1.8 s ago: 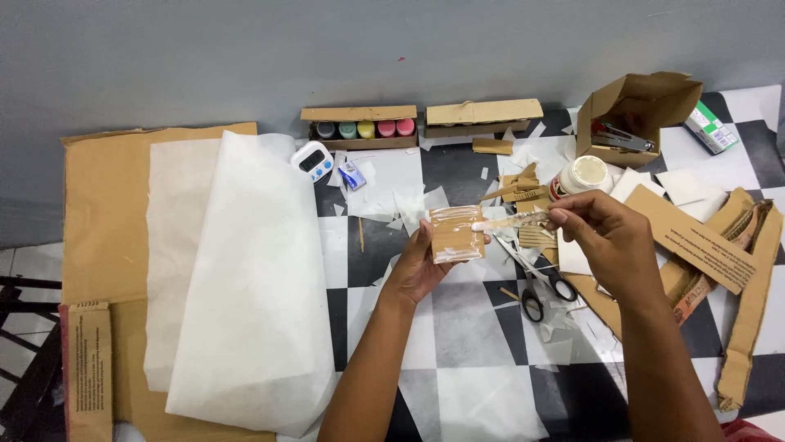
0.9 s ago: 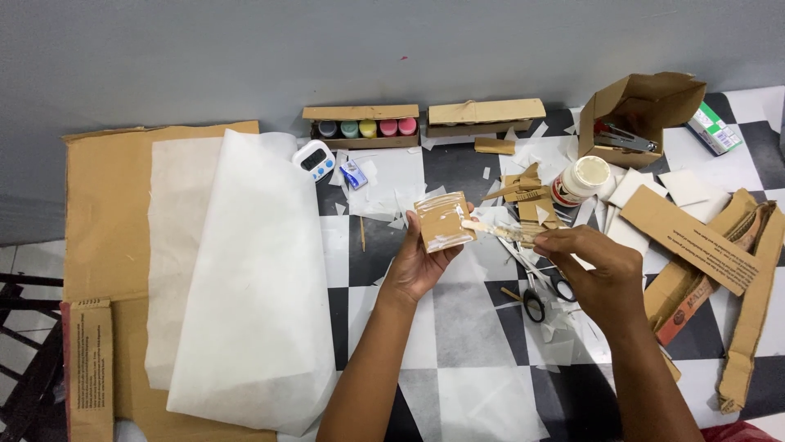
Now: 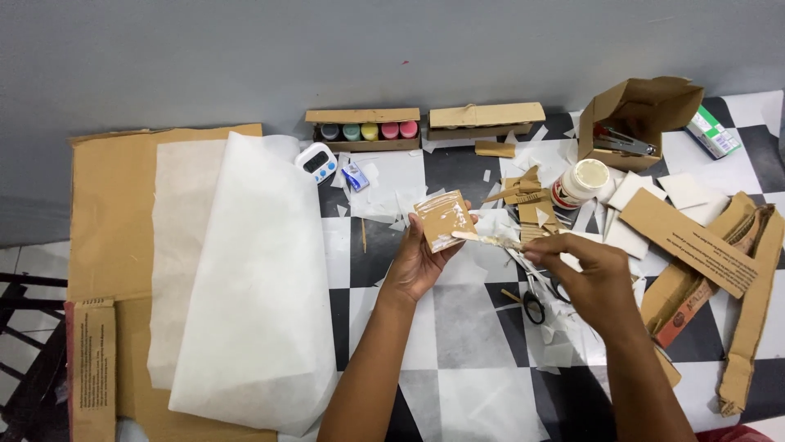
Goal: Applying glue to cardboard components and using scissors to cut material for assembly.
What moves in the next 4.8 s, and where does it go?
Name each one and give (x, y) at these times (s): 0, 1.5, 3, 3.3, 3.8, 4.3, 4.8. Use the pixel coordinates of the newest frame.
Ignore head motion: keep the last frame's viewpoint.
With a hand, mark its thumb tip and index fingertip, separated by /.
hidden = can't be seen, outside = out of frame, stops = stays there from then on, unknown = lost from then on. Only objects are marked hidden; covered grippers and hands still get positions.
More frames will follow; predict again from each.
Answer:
wooden glue spreader stick: (492, 241) (590, 167) (587, 176) (583, 180) (625, 166) (503, 232) (476, 234)
right hand: (531, 261)/(529, 249) (597, 161)/(600, 159) (597, 169)/(594, 166) (593, 172)/(588, 167) (659, 155)/(663, 153) (545, 239)/(539, 231) (519, 236)/(516, 229)

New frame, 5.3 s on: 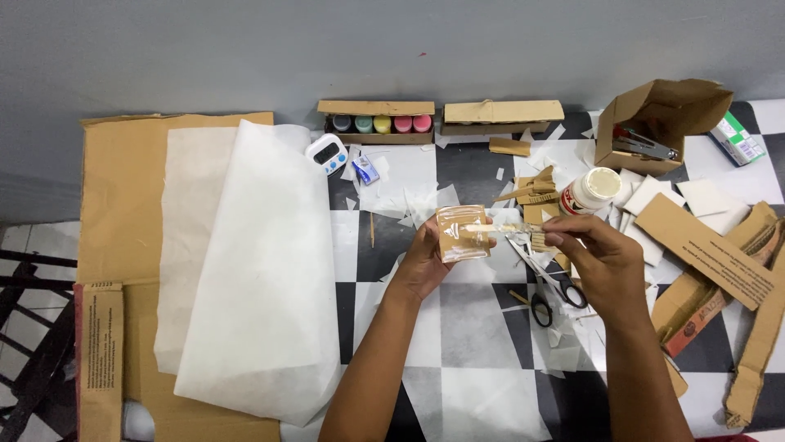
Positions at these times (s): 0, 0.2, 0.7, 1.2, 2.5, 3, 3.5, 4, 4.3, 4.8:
small cardboard square: (462, 233) (462, 233) (462, 230) (464, 228) (467, 217) stops
wooden glue spreader stick: (505, 228) (499, 241) (510, 226) (506, 241) (504, 247) (532, 246) (520, 236) (495, 251) (498, 233) (497, 242)
left hand: (427, 219)/(471, 207) (429, 224)/(471, 207) (426, 212)/(468, 205) (431, 214)/(465, 203) (463, 234)/(450, 187) stops
right hand: (548, 236)/(547, 229) (542, 251)/(540, 241) (549, 240)/(551, 232) (542, 256)/(542, 249) (537, 262)/(536, 253) (549, 254)/(551, 245) (539, 255)/(543, 246) (525, 272)/(528, 262) (526, 253)/(529, 243) (523, 257)/(524, 249)

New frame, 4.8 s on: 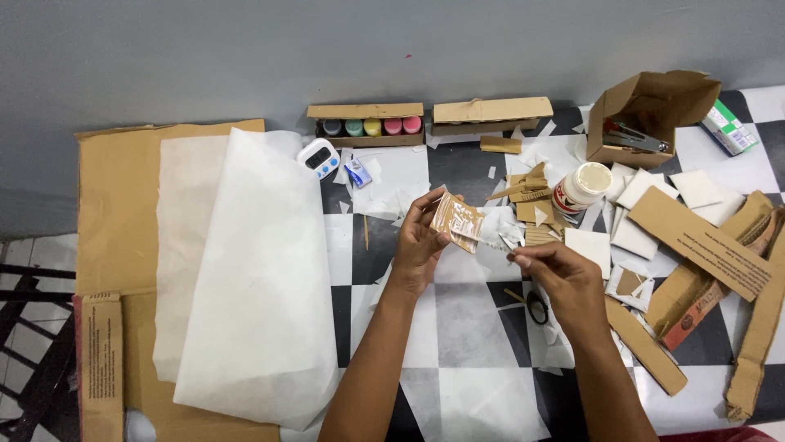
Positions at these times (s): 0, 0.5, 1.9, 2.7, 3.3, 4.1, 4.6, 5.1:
small cardboard square: (457, 221) (458, 221) (459, 223) (460, 223) (463, 225) (462, 226) (468, 234) (467, 232)
wooden glue spreader stick: (486, 243) (481, 246) (491, 246) (489, 249) (505, 240) (508, 253) (509, 227) (506, 230)
left hand: (450, 237)/(441, 190) (450, 238)/(439, 188) (455, 239)/(442, 188) (456, 241)/(441, 189) (460, 241)/(444, 189) (458, 244)/(445, 190) (461, 250)/(449, 195) (454, 247)/(448, 194)
right hand: (512, 258)/(513, 249) (510, 264)/(511, 256) (520, 261)/(522, 252) (522, 264)/(521, 254) (534, 255)/(533, 245) (535, 263)/(533, 255) (538, 244)/(537, 233) (532, 245)/(531, 235)

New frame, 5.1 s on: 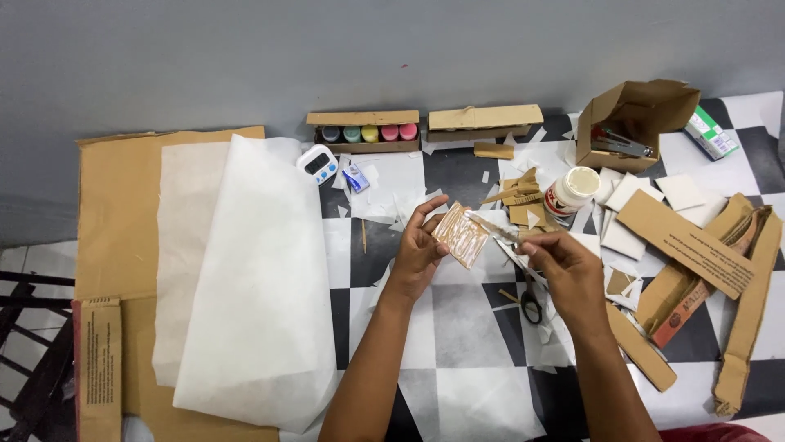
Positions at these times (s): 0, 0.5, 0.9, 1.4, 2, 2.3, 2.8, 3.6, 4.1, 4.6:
small cardboard square: (461, 235) (453, 229) (452, 229) (455, 232) (457, 231) (462, 234) (462, 234) (454, 228) (445, 231) (398, 222)
wooden glue spreader stick: (499, 232) (499, 238) (503, 235) (500, 235) (492, 235) (488, 232) (497, 238) (509, 253) (616, 184) (582, 176)
left hand: (449, 249)/(443, 199) (440, 246)/(439, 193) (437, 242)/(438, 192) (441, 245)/(442, 196) (447, 244)/(444, 195) (454, 248)/(448, 196) (455, 247)/(451, 198) (446, 239)/(442, 195) (416, 237)/(444, 204) (364, 227)/(404, 197)
right hand: (523, 247)/(523, 237) (529, 253)/(529, 245) (528, 256)/(531, 249) (532, 256)/(535, 248) (519, 257)/(524, 249) (510, 254)/(515, 245) (518, 257)/(523, 246) (516, 274)/(520, 266) (654, 189)/(654, 185) (542, 228)/(552, 204)

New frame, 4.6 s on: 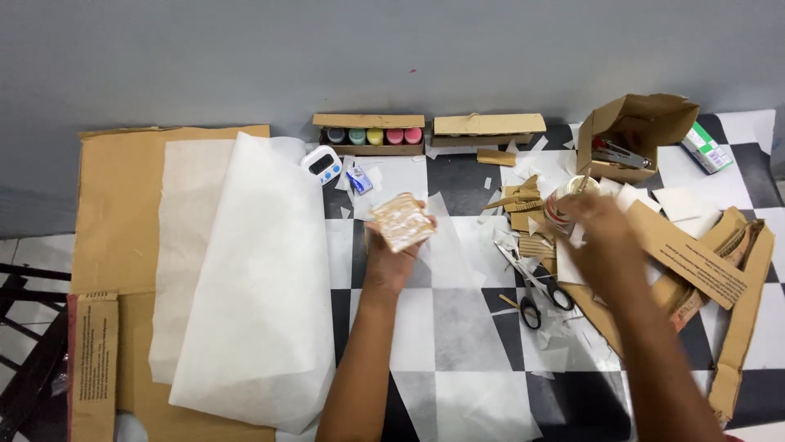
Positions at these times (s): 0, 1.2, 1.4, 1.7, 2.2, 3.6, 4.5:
small cardboard square: (402, 222) (421, 218) (420, 220) (425, 219) (431, 226) (432, 217) (432, 219)
left hand: (370, 226)/(408, 197) (444, 224)/(407, 193) (442, 223)/(406, 193) (441, 231)/(417, 188) (445, 247)/(431, 194) (428, 246)/(400, 201) (426, 246)/(411, 211)
right hand: (545, 230)/(555, 208) (430, 241)/(422, 208) (428, 243)/(422, 208) (436, 251)/(434, 208) (453, 246)/(439, 221) (452, 234)/(444, 205) (453, 235)/(444, 210)

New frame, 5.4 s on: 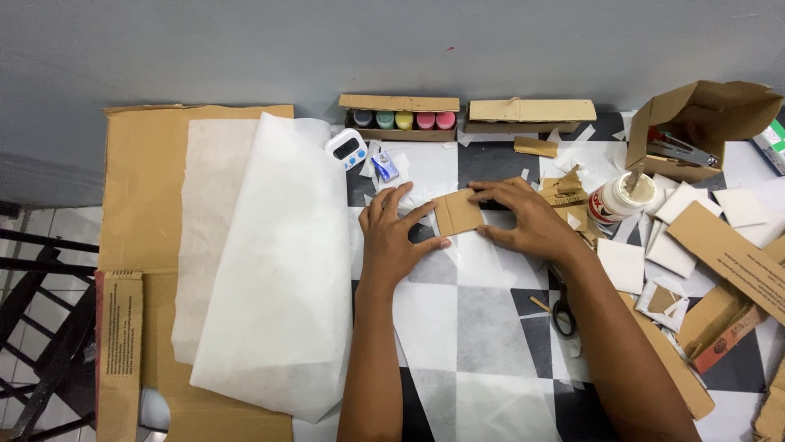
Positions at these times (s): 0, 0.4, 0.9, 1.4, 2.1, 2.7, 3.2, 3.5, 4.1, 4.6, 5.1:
black-handled scissors: (561, 303) (561, 303) (561, 303) (561, 303) (561, 303) (561, 303) (561, 303) (570, 291) (580, 283) (578, 263) (549, 257)
left hand: (449, 241)/(435, 204) (449, 241)/(435, 204) (450, 241)/(437, 204) (432, 212)/(416, 203) (437, 213)/(425, 196) (446, 212)/(433, 194) (449, 214)/(439, 194) (452, 219)/(443, 214) (444, 210)/(438, 203) (449, 221)/(442, 212) (454, 220)/(447, 213)
right hand: (480, 230)/(472, 201) (480, 231)/(471, 199) (474, 227)/(464, 205) (476, 221)/(476, 177) (480, 215)/(481, 182) (472, 225)/(472, 211) (558, 296)/(567, 281) (565, 318)/(575, 284) (569, 311)/(584, 287) (606, 290)/(585, 251) (586, 256)/(556, 235)

